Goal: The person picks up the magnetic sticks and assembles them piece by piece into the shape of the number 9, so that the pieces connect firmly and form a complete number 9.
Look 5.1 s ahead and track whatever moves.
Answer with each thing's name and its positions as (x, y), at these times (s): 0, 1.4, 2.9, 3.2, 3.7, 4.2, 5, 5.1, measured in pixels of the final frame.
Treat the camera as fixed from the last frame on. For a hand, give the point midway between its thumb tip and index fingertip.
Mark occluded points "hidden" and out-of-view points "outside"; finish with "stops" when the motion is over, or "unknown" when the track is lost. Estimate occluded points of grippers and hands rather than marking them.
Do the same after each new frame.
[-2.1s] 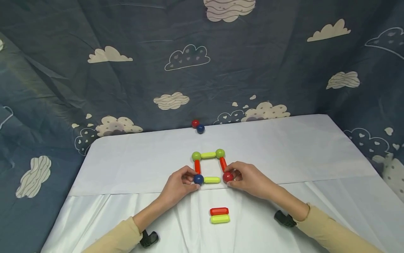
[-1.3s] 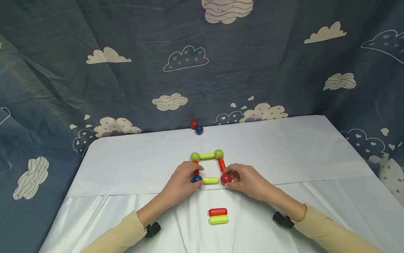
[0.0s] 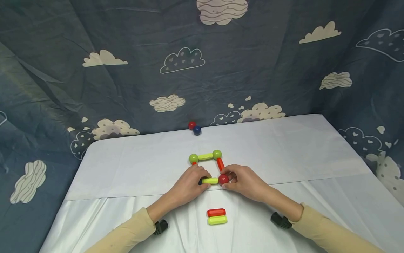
left hand: (217, 182) (224, 180) (227, 180) stops
right hand: (227, 182) (228, 182) (226, 165) stops

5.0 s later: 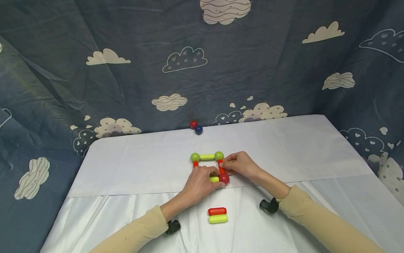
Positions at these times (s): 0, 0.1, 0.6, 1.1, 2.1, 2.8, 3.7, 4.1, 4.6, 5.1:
red magnetic stick: (217, 212) (217, 212) (217, 212) (217, 212) (220, 207) (226, 194) stops
left hand: (228, 180) (228, 180) (227, 179) (222, 189) (227, 206) (231, 192) (231, 191) (215, 181) (206, 179) (206, 180)

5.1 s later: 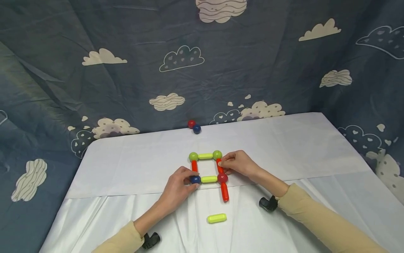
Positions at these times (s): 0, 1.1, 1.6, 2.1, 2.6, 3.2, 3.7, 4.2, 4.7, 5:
blue magnetic ball: (197, 129) (197, 129) (197, 129) (200, 131) (223, 172) (231, 207) (229, 206) stops
left hand: (205, 180) (205, 180) (205, 179) (205, 179) (205, 180) (205, 180) (205, 179) (205, 180) (205, 179) (210, 187)
right hand: (226, 163) (205, 126) (203, 129) (207, 132) (227, 173) (235, 207) stops

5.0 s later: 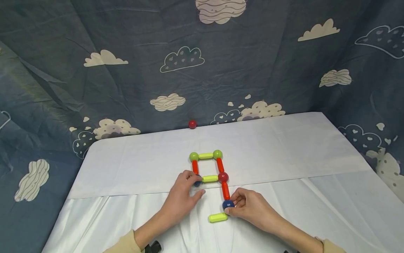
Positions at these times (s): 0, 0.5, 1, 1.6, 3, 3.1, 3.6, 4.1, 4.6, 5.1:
yellow-green magnetic stick: (218, 218) (218, 216) (212, 209) stops
red magnetic ball: (193, 124) (193, 124) (193, 124) (193, 124) (193, 124) (193, 124) (193, 124) (192, 125) (189, 134) (187, 174)
left hand: (211, 186) (221, 216) (215, 210) (217, 207) (202, 164) (197, 149) (196, 126) (199, 125) (195, 134) (194, 175)

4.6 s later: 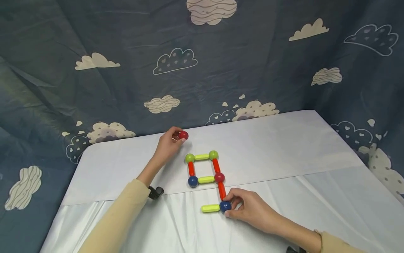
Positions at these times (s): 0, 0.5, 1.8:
red magnetic ball: (184, 136) (182, 176) (196, 209)
left hand: (190, 135) (189, 177) (202, 210)

